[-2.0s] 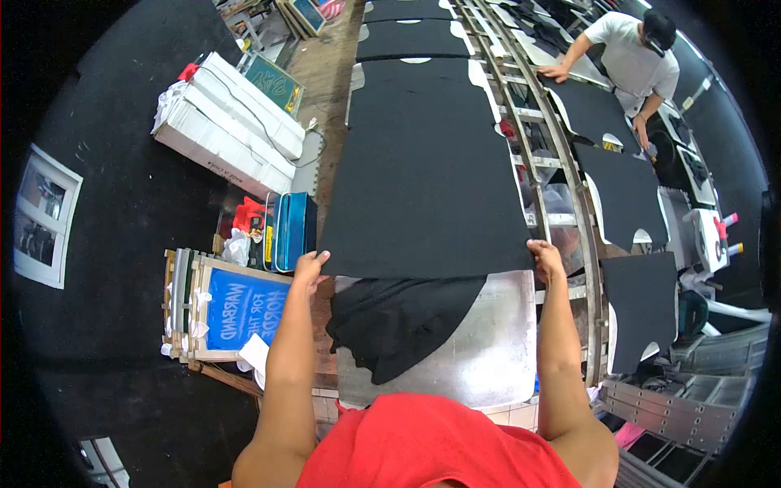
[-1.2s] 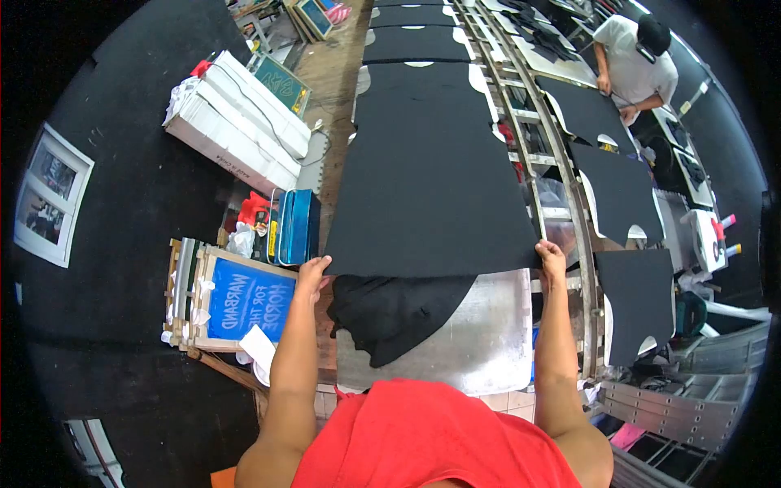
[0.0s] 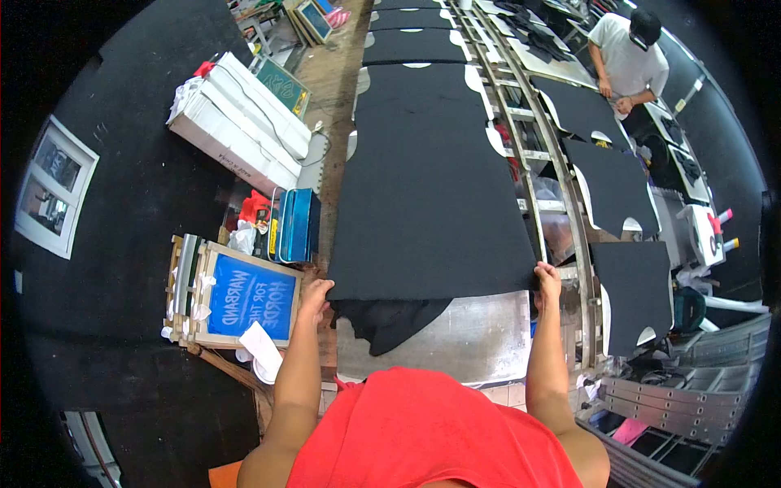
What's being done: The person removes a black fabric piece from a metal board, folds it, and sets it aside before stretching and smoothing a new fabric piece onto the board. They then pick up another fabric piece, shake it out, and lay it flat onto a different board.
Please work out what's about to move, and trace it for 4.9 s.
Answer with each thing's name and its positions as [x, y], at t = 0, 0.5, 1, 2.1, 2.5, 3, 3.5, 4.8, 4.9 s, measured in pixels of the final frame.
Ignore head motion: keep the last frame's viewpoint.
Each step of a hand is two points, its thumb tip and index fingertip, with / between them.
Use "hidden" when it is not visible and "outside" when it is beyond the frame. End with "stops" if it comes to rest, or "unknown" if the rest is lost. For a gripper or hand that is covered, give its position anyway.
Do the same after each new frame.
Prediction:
black fabric shirt panel: [427, 196] [428, 203] [429, 209] [428, 219] [428, 220] [429, 223] [429, 226] stops
left hand: [331, 278]/[330, 283] [332, 287]/[331, 292] [331, 296]/[329, 301] [330, 312]/[326, 318] [330, 315]/[324, 321] [330, 321]/[326, 325] [331, 324]/[325, 329] [327, 294]/[326, 297] [332, 272]/[330, 274]
right hand: [536, 265]/[539, 259] [537, 273]/[540, 268] [536, 281]/[538, 276] [536, 299]/[539, 292] [537, 299]/[538, 294] [537, 302]/[538, 298] [536, 307]/[538, 301] [530, 290]/[536, 286] [526, 266]/[535, 260]

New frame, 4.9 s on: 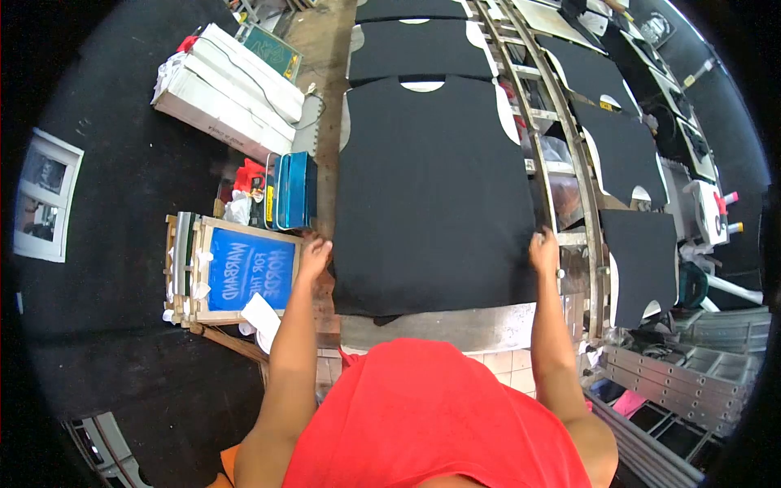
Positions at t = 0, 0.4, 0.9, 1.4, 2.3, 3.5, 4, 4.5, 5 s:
black fabric shirt panel: [432, 190] [431, 187] [426, 159] [427, 158] [427, 161] [426, 152] [425, 148] [425, 148] [425, 154]
left hand: [330, 239]/[328, 241] [339, 222]/[332, 221] [319, 155]/[318, 150] [355, 226]/[350, 212] [375, 214]/[371, 205] [335, 203]/[338, 204] [340, 173]/[333, 158] [360, 174]/[349, 154] [338, 192]/[342, 193]
right hand: [536, 230]/[544, 224] [527, 207]/[530, 203] [538, 153]/[541, 148] [500, 223]/[502, 207] [480, 201]/[482, 190] [478, 194]/[482, 198] [478, 174]/[483, 156] [457, 157]/[470, 139] [519, 190]/[530, 179]

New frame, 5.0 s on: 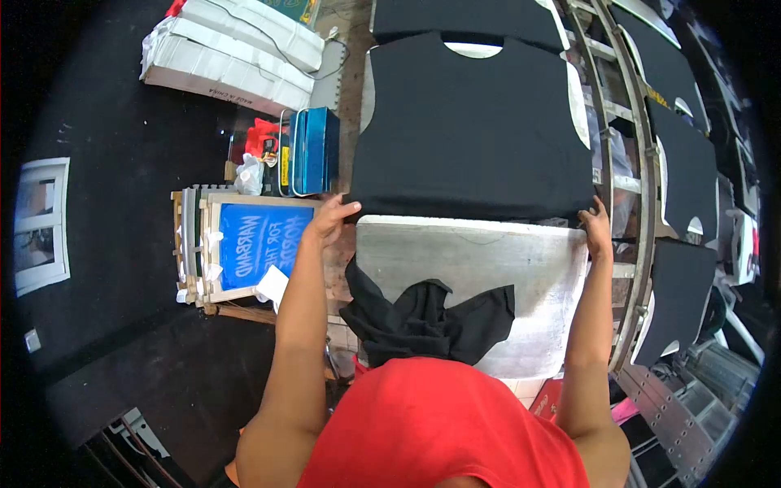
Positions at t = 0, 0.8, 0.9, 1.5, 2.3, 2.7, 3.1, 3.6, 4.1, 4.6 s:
black fabric shirt panel: [425, 327] [425, 327] [425, 327] [425, 327] [425, 327] [425, 327] [425, 327] [416, 329] [463, 463] [455, 359]
left hand: [358, 198]/[363, 196] [355, 174]/[347, 159] [428, 167]/[421, 135] [435, 121]/[425, 92] [443, 64]/[440, 40] [418, 146]/[414, 112] [364, 194]/[362, 201] [351, 302]/[343, 299] [201, 390]/[208, 385] [335, 380]/[335, 372]
right hand: [579, 209]/[593, 193] [572, 194]/[579, 173] [504, 176]/[517, 149] [526, 127]/[545, 106] unknown

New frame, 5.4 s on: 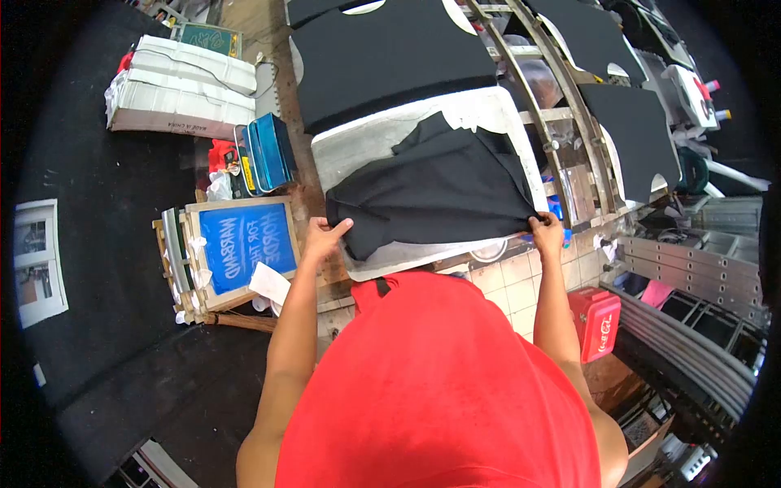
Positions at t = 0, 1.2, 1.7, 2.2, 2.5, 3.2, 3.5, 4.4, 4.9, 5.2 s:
black fabric shirt panel: [437, 193] [444, 185] [444, 195] [457, 142] [447, 188] [442, 194] [446, 193] [358, 248] [372, 82] [370, 12]
left hand: [351, 222]/[334, 224] [356, 184]/[368, 163] [331, 171]/[330, 181] [250, 175]/[247, 170] [329, 255]/[329, 252] [349, 222]/[340, 219] [345, 220]/[342, 213] [186, 302]/[173, 246] [131, 104]/[126, 85] [152, 31]/[146, 19]
right hand: [533, 216]/[539, 212] [522, 170]/[522, 169] [583, 176]/[568, 167] [632, 180]/[636, 160] [537, 262]/[537, 253] [533, 241]/[535, 233] [527, 232]/[530, 222] [710, 243]/[706, 221] outside unknown

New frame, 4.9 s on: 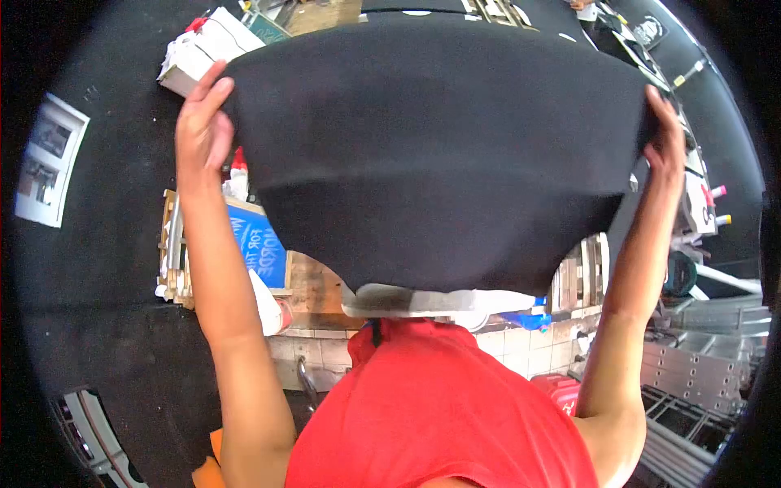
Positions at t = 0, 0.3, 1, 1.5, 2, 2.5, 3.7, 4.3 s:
black fabric shirt panel: [433, 159] [443, 95] [443, 167] [439, 193] [442, 205] [439, 255] [444, 294] [445, 310]
left hand: [224, 81]/[223, 59] [262, 21]/[259, 4] [317, 182]/[313, 161] [346, 259]/[341, 252] [327, 274]/[328, 272] [333, 320]/[334, 319] [337, 355]/[337, 352] [339, 371]/[338, 371]
right hand: [653, 86]/[643, 80] [613, 33]/[603, 30] [565, 168]/[558, 167] [525, 252]/[525, 249] [552, 263]/[548, 261] [546, 302]/[540, 303] [544, 331]/[539, 332] [545, 344]/[541, 348]

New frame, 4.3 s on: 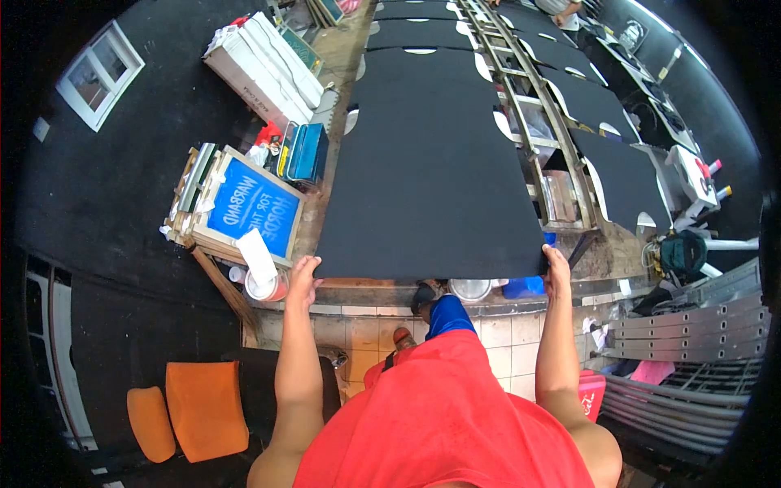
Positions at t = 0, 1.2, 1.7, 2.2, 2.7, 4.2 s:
black fabric shirt panel: [428, 174] [429, 191] [429, 196] [428, 200] [427, 205] [428, 215]
left hand: [318, 255]/[317, 257] [317, 275]/[317, 278] [317, 281]/[316, 282] [317, 288]/[313, 291] [316, 294]/[311, 296] [316, 308]/[308, 312]
right hand: [546, 241]/[543, 247] [547, 264]/[544, 267] [546, 268]/[546, 278] [544, 276]/[545, 279] [545, 282]/[548, 289] [543, 297]/[545, 299]

